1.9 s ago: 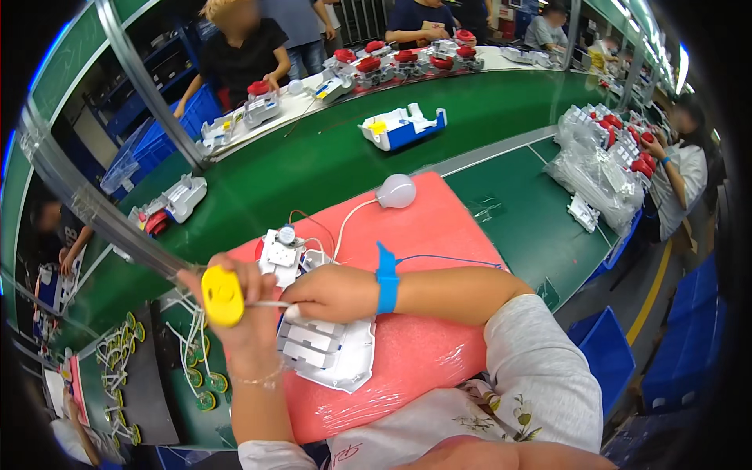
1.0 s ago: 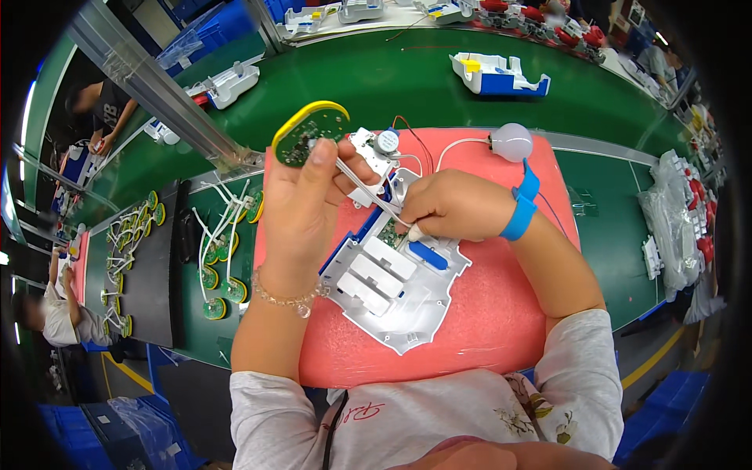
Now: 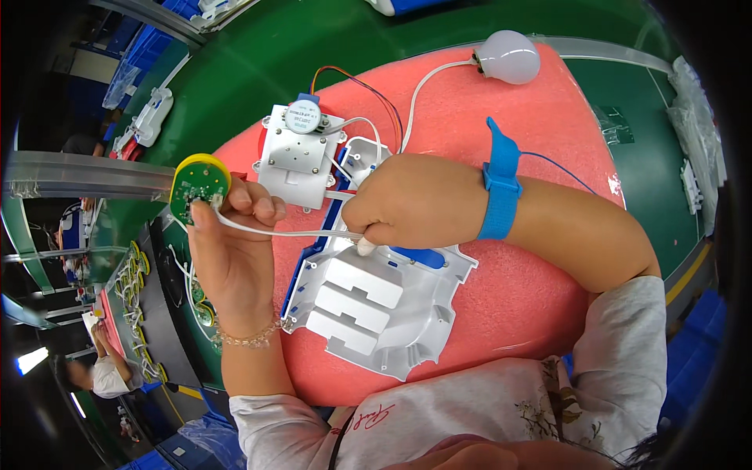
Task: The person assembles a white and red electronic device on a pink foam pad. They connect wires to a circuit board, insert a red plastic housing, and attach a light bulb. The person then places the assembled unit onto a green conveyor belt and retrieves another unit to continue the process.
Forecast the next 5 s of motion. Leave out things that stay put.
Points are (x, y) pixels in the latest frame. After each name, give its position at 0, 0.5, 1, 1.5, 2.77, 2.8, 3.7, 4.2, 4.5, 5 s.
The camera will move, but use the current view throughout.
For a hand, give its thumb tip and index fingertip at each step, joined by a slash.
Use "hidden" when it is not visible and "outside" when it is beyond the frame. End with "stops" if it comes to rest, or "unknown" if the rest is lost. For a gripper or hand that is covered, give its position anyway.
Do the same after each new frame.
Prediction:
yellow-rimmed green circuit board with white cable: (200, 188) (203, 182) (199, 181) (206, 193) (176, 279) (172, 289) (217, 199) (227, 189) (166, 186) hidden
white and red electronic device with bulb: (358, 270) (358, 270) (358, 270) (358, 270) (358, 270) (358, 270) (340, 288) (340, 286) (310, 184) outside
left hand: (182, 210)/(221, 185) (179, 208)/(221, 181) (176, 205)/(215, 185) (199, 212)/(236, 180) (248, 218)/(266, 191) (248, 222)/(266, 194) (233, 179)/(243, 150) (224, 176)/(245, 143) (226, 175)/(242, 149) (240, 164)/(255, 138)
right hand: (372, 237)/(374, 233) (368, 244)/(370, 234) (370, 237)/(369, 229) (380, 238)/(381, 235) (373, 236)/(377, 231) (373, 234)/(377, 228) (356, 201)/(362, 211) (342, 196)/(348, 205) (358, 78)/(341, 100) outside

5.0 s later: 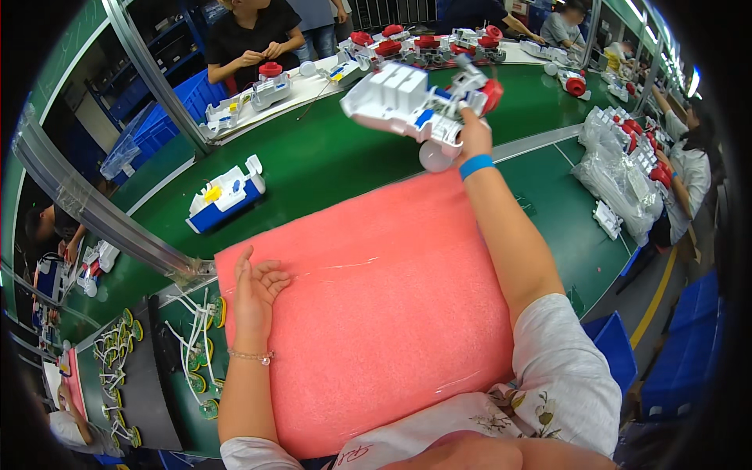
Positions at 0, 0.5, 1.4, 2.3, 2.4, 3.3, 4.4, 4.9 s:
white and red electronic device with bulb: (421, 106) (399, 115) (269, 172) stops
left hand: (245, 263)/(254, 247) (252, 261)/(259, 245) (275, 265)/(275, 247) (343, 303)/(339, 298) (340, 300)/(337, 297) (331, 288)/(341, 283) (308, 277)/(328, 266) (317, 282)/(332, 269)
right hand: (460, 104)/(459, 104) (433, 104)/(434, 105) (391, 187)/(392, 176) (333, 295)/(344, 293) (333, 294)/(345, 290) (335, 279)/(327, 275) (337, 263)/(330, 259) (339, 266)/(335, 263)

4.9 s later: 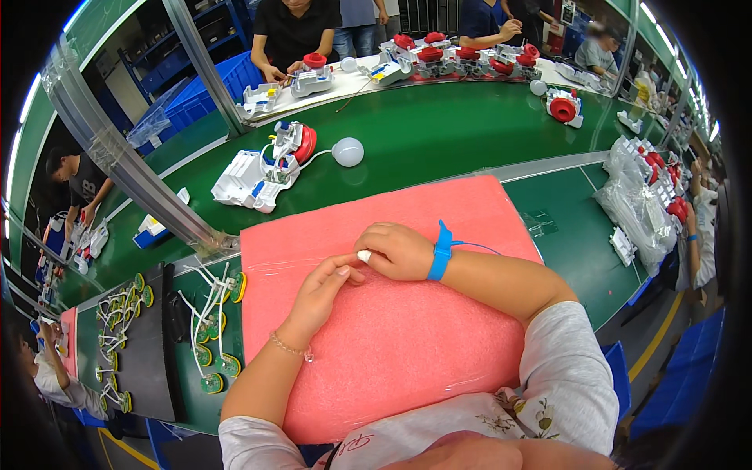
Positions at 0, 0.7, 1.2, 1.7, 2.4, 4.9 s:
left hand: (344, 268)/(360, 258) (350, 269)/(361, 260) (354, 273)/(360, 258) (356, 280)/(362, 260) (356, 283)/(359, 260) unknown

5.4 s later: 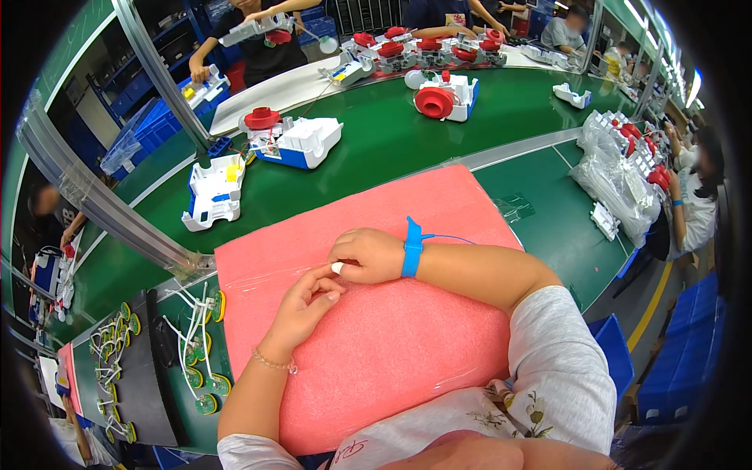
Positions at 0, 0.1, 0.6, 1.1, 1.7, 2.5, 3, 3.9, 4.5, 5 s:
white and red electronic device with bulb: (445, 98) (445, 98) (445, 98) (445, 98) (405, 105) (337, 260) (340, 312) (293, 306) (290, 305) (295, 320)
right hand: (341, 268)/(337, 265) (341, 269)/(337, 265) (342, 269)/(339, 265) (357, 227)/(351, 217) (424, 127)/(423, 116) (410, 278)/(407, 266) (395, 294)/(386, 283) (355, 266)/(352, 213) (382, 284)/(328, 273) (380, 270)/(360, 268)

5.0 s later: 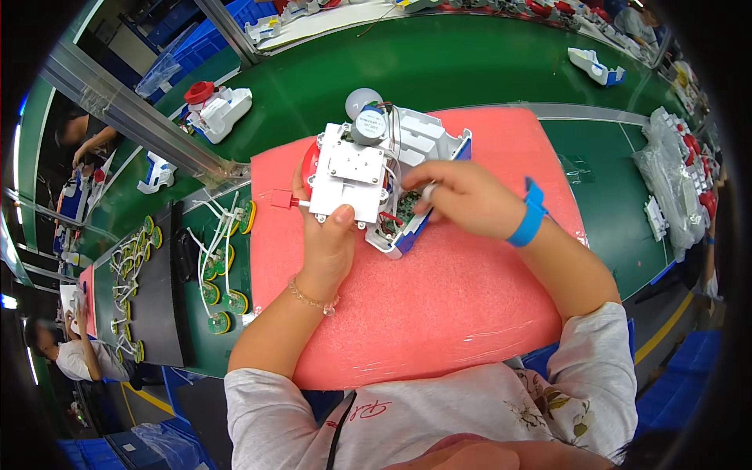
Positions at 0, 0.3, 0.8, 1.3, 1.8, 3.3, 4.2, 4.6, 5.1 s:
white and red electronic device with bulb: (378, 174) (372, 173) (367, 171) (361, 168) (344, 167) (327, 175) (314, 170) (317, 169) (313, 183)
left hand: (338, 202)/(322, 163) (342, 202)/(310, 161) (321, 188)/(325, 166) (375, 204)/(319, 161) (388, 199)/(305, 144) (334, 188)/(285, 147) (333, 189)/(269, 165) (335, 195)/(273, 166) (335, 199)/(273, 169)
right hand: (433, 196)/(411, 190) (406, 208)/(396, 191) (406, 220)/(399, 210) (414, 211)/(405, 205) (416, 209)/(405, 201) (418, 194)/(411, 190) (385, 205)/(385, 203) (384, 211)/(387, 206) (389, 196)/(386, 198)

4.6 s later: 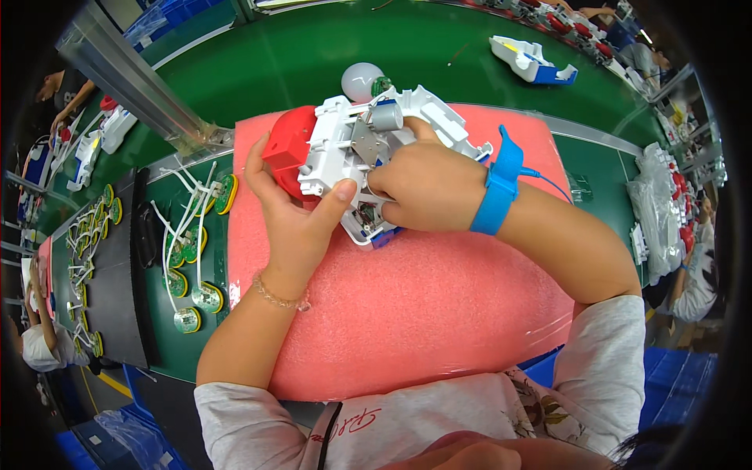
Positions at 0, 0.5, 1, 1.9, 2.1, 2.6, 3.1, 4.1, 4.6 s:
left hand: (352, 182)/(273, 134) (351, 187)/(273, 139) (362, 194)/(276, 133) (342, 184)/(265, 134) (342, 182)/(269, 133) (340, 173)/(291, 143) (352, 175)/(292, 137) stops
right hand: (398, 205)/(400, 200) (408, 190)/(402, 192) (409, 194)/(407, 194) (391, 194)/(386, 193) (396, 197)/(387, 193) (383, 196)/(372, 190) (388, 193)/(374, 183) (395, 193)/(385, 185) (394, 192)/(387, 183)

